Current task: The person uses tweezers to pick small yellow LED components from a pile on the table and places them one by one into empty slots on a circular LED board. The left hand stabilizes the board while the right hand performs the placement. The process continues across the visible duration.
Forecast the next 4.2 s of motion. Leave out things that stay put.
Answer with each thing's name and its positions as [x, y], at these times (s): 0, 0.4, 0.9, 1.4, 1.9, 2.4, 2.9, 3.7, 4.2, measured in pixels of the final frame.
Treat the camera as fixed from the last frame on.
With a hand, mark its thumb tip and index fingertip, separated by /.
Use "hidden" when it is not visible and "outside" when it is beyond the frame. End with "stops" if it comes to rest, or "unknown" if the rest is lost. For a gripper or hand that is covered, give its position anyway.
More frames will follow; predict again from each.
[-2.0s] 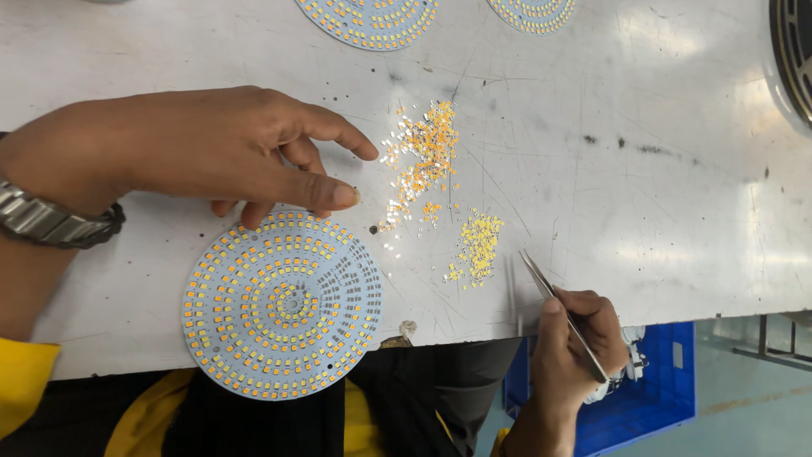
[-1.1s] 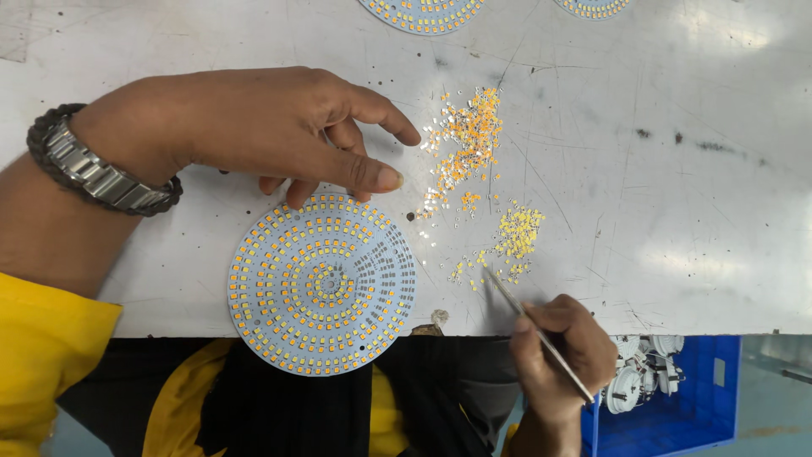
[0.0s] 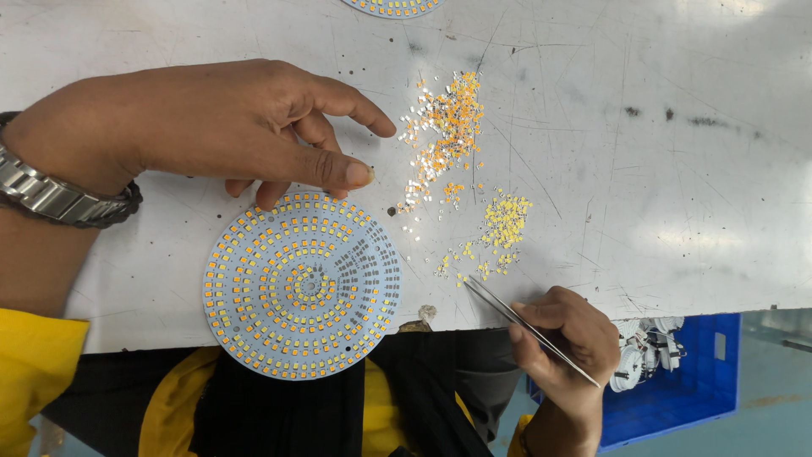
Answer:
metal tweezers: [532, 331] [530, 332] [526, 331] [452, 330] [447, 327] [538, 320] [525, 325] [532, 321] [547, 306]
small yellow LED chip: hidden [460, 284] [454, 281] [380, 285] [373, 287] hidden hidden hidden hidden
left hand: [382, 195]/[385, 133] [381, 195]/[384, 132] [375, 181]/[393, 132] [399, 194]/[410, 144] [402, 198]/[411, 144] [382, 209]/[400, 152] [385, 212]/[397, 154] [385, 212]/[398, 155] [391, 208]/[405, 154]
right hand: [511, 318]/[526, 312] [509, 317]/[525, 312] [500, 315]/[513, 312] [427, 325]/[439, 309] [421, 325]/[434, 310] [519, 303]/[530, 301] [502, 310]/[517, 306] [510, 303]/[524, 304] [526, 291]/[533, 291]

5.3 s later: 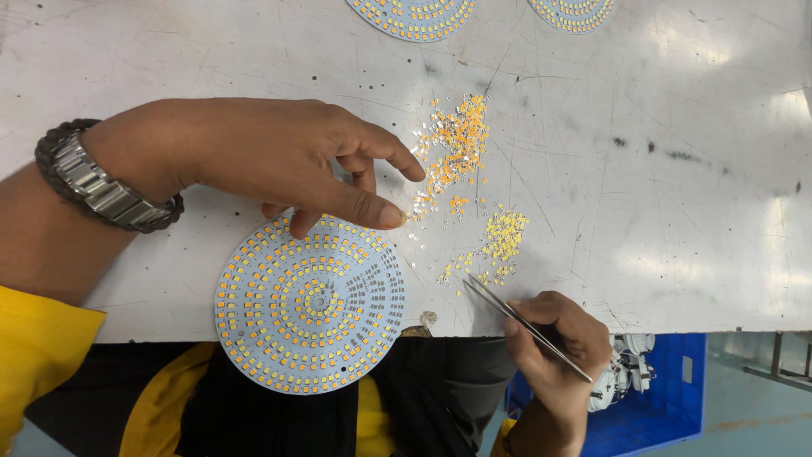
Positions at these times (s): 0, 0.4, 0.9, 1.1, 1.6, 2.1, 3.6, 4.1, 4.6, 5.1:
metal tweezers: [528, 328] [536, 323] [460, 316] [456, 317] [521, 320] [522, 334] [428, 397] [520, 336] [521, 327] [515, 321]
small yellow LED chip: hidden [471, 270] [372, 294] [374, 293] hidden hidden hidden hidden hidden hidden
left hand: [406, 235]/[412, 174] [403, 228]/[409, 174] [417, 221]/[424, 169] [418, 220]/[426, 170] [409, 223]/[420, 173] [408, 236]/[414, 175] [414, 223]/[421, 172] [402, 226]/[408, 176] stops
right hand: [510, 313]/[521, 310] [516, 311]/[523, 305] [439, 323]/[448, 306] [430, 319]/[441, 302] [495, 313]/[505, 304] [506, 324]/[519, 319] [404, 376]/[419, 375] [500, 316]/[510, 322] [503, 307]/[513, 312] [501, 305]/[510, 305]

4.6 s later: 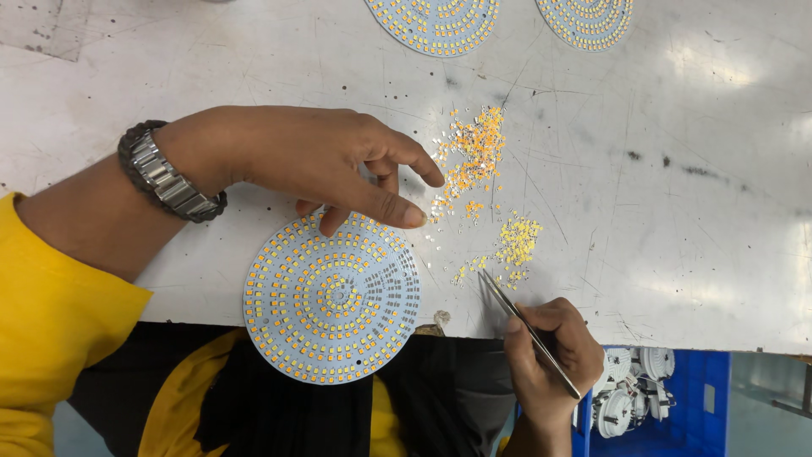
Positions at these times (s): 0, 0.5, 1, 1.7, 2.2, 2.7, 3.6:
metal tweezers: [530, 334] [524, 328] [446, 385] [539, 334] [528, 328] [458, 366] [517, 337]
small yellow LED chip: hidden [476, 263] [383, 327] hidden hidden hidden hidden
small yellow LED chip: hidden hidden hidden hidden [480, 267] [390, 319] hidden
right hand: [513, 313]/[523, 319] [511, 311]/[520, 312] [423, 370]/[443, 369] [518, 315]/[530, 318] [515, 312]/[527, 312] [436, 356]/[453, 349] [496, 324]/[509, 322]

